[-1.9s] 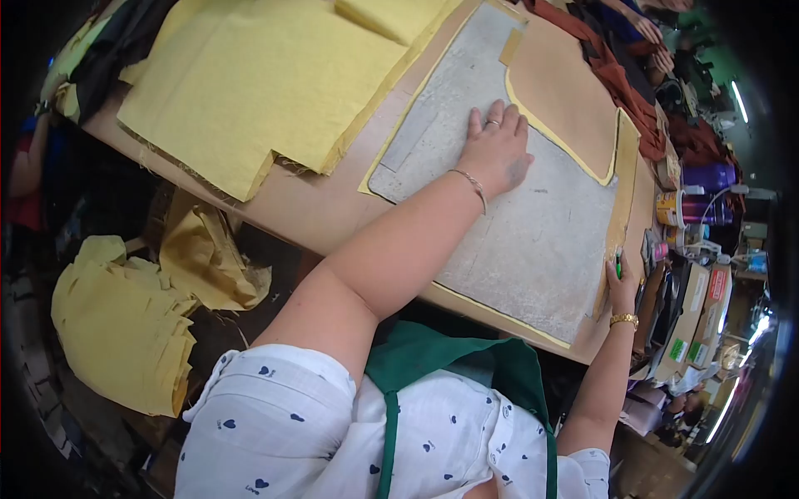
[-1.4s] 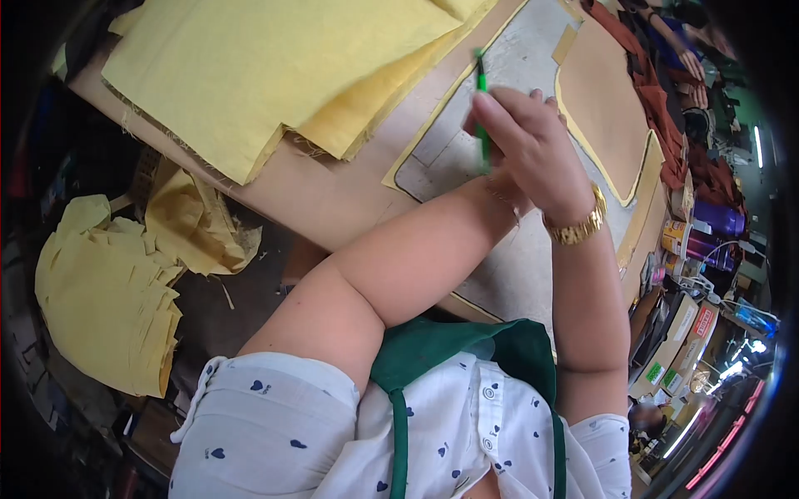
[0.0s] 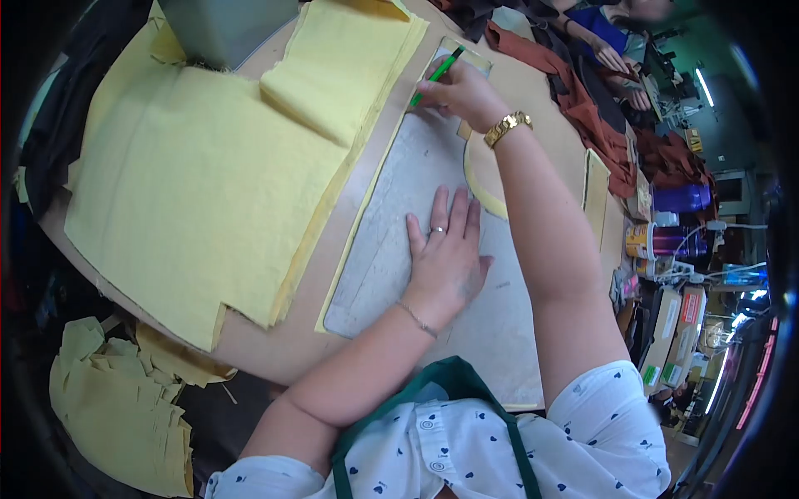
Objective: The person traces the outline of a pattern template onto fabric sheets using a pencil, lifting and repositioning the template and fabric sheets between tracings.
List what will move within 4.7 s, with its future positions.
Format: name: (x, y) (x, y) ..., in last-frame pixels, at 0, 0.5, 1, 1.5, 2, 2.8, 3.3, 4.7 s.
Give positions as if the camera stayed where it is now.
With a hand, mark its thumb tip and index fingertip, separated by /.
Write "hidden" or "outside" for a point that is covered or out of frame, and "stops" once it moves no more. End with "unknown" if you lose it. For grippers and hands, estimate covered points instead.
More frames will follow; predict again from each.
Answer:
green pencil: (436, 77) (467, 33) (335, 268) (426, 109) (492, 34) (537, 102) (514, 54) (520, 70)
left hand: (484, 260)/(472, 204) (486, 258)/(473, 204) (474, 252)/(463, 203) (483, 256)/(466, 203) (485, 260)/(473, 205) (485, 105)/(482, 85) (483, 89)/(476, 67) (472, 86)/(475, 68)
right hand: (418, 87)/(426, 84) (448, 32)/(452, 31) (323, 300)/(334, 284) (407, 124)/(416, 116) (479, 26)/(481, 30) (544, 89)/(533, 92) (506, 39)/(504, 47) (506, 61)/(511, 69)

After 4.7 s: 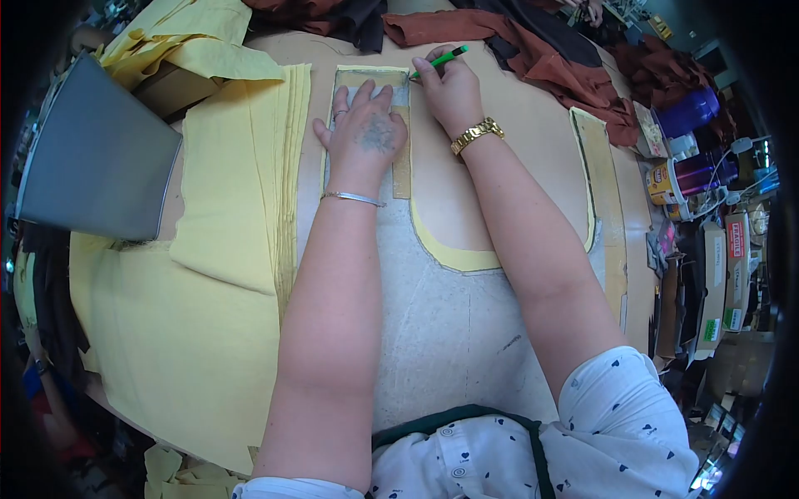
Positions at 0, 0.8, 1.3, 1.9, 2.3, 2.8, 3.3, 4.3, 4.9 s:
green pencil: (439, 61) (453, 60) (432, 225) (617, 242) (610, 239) (619, 206) (607, 94) (617, 235) (608, 109)
right hand: (416, 62)/(428, 66) (429, 56)/(436, 62) (414, 234)/(421, 221) (602, 243)/(601, 244) (594, 251)/(598, 245) (606, 218)/(611, 212) (596, 87)/(600, 95) (599, 247)/(603, 242) (594, 97)/(596, 99)

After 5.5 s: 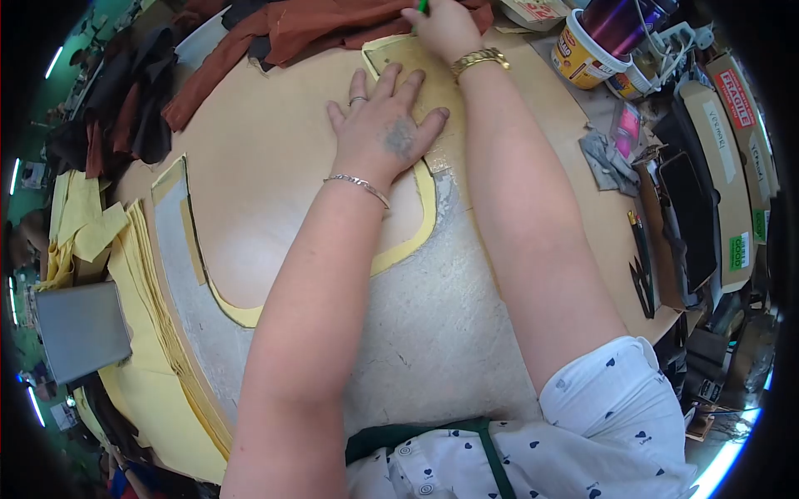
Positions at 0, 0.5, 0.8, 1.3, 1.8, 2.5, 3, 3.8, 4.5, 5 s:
green pencil: (423, 6) (487, 19) (469, 26) (475, 31) (585, 261) (603, 305) (581, 473) (338, 493) (585, 434) outside
left hand: (438, 115)/(414, 72) (456, 131)/(414, 74) (460, 134)/(415, 73) (462, 135)/(420, 73) (448, 129)/(425, 75) (537, 386)/(553, 354) (527, 395)/(538, 371) (318, 469)/(287, 429) (317, 467)/(294, 432) (325, 496)/(316, 489)
right hand: (407, 9)/(423, 9) (458, 16)/(468, 19) (444, 30)/(460, 28) (459, 34)/(470, 31) (568, 273)/(576, 260) (583, 320)/(590, 306) (557, 477)/(564, 467) (325, 497)/(327, 493) (565, 431)/(572, 429) outside

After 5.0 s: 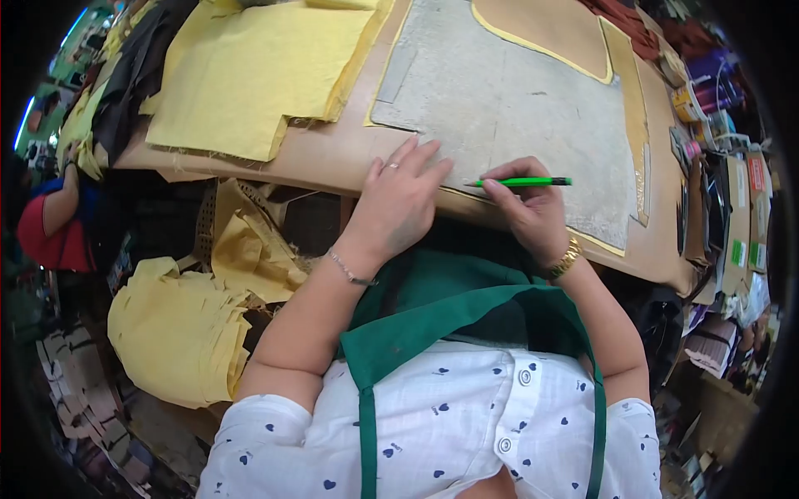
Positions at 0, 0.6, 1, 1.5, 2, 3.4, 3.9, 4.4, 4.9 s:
green pencil: (519, 182) (460, 178) (609, 221) (670, 197) (663, 190) stops
gray pattern template: (518, 112) (518, 112) (518, 112) (518, 112) (518, 130) (540, 150) (554, 136) (544, 173) (534, 171)
yellow fabric sheet: (537, 47) (537, 47) (537, 47) (537, 47) (537, 47) (354, 62) (136, 336) (153, 334) (153, 334)
left hand: (423, 187)/(439, 158) (426, 167)/(420, 100) (424, 172)/(427, 102) (419, 126)/(402, 84) (402, 81)/(375, 78) (203, 43)/(228, 6) (136, 394)/(140, 396) (143, 385)/(137, 395) (360, 59)/(333, 49)
right hand: (488, 184)/(495, 179) (430, 178)/(441, 174) (584, 221)/(591, 220) (663, 202)/(662, 200) (649, 186)/(652, 194) (648, 181)/(660, 193) (652, 179)/(670, 182) (651, 187)/(661, 200) (653, 189)/(662, 195)

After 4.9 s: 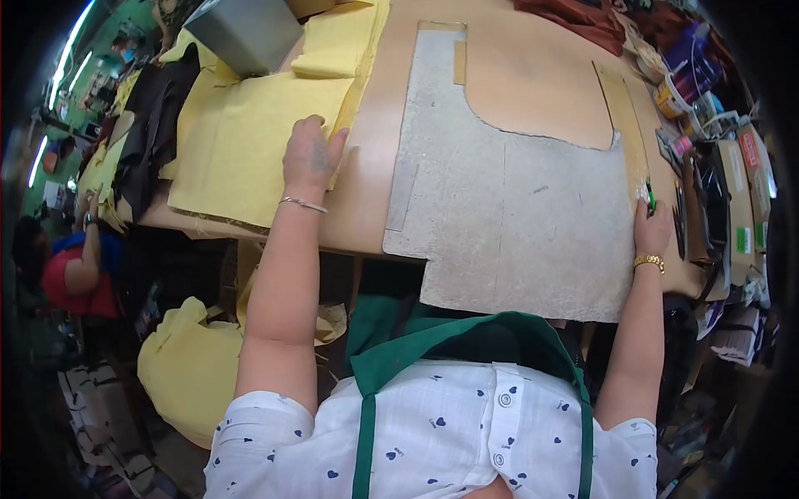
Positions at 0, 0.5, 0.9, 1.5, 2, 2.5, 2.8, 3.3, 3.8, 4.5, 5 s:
green pencil: (650, 197) (648, 198) (649, 198) (648, 200) (648, 197) (653, 211) (656, 220) (661, 236) (667, 280) hidden (656, 227)
gray pattern template: (524, 206) (517, 208) (519, 210) (515, 207) (516, 207) (528, 282) (487, 270) (443, 59) stops
yellow fabric sheet: (250, 143) (251, 144) (245, 140) (145, 183) (144, 185) (530, 171) (522, 179) (533, 185) (516, 236) outside (511, 207)
left hand: (345, 130)/(321, 122) (337, 128)/(314, 122) (290, 119)/(291, 121) (93, 238)/(94, 219) (74, 155)/(94, 107) (559, 239)/(551, 211) (419, 126)/(394, 115) (413, 122)/(390, 121) (364, 163)/(359, 162) outside (354, 194)/(353, 189)
right hand: (643, 200)/(653, 204) (642, 198)/(653, 203) (642, 199)/(652, 202) (644, 199)/(653, 203) (642, 199)/(650, 202) (637, 207)/(646, 204) (640, 208)/(649, 205) (650, 233)/(653, 237) (654, 281)/(645, 269) unknown

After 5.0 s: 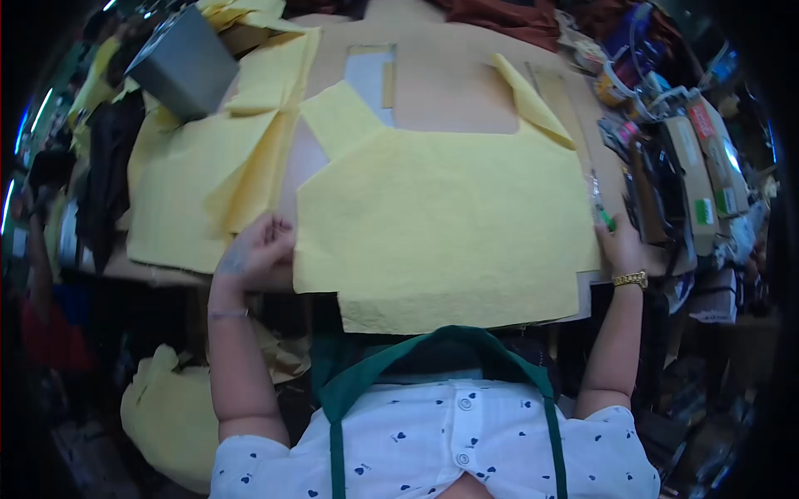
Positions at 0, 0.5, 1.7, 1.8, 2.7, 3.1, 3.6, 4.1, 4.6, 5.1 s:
green pencil: (605, 218) (522, 180) (548, 102) (545, 104) (606, 205) (691, 255) (737, 317) (705, 336) (705, 328) (704, 341)
gray pattern template: (371, 81) (371, 81) (371, 81) (371, 81) (567, 299) (649, 233) (701, 219) (704, 221) (663, 244) (670, 254)
yellow fabric sheet: (449, 225) (446, 227) (448, 224) (457, 220) (460, 216) (476, 210) (459, 213) (474, 202) (488, 207) (498, 198)
left hand: (291, 234)/(291, 229) (334, 118)/(321, 119) unknown
right hand: (600, 224)/(612, 224) (524, 187)/(534, 186) (543, 113)/(566, 97) (541, 116)/(557, 105) (593, 213)/(598, 213) (671, 255)/(679, 238) (727, 286)/(732, 288) (699, 305)/(708, 303) (700, 298)/(705, 299) (699, 310)/(707, 313)

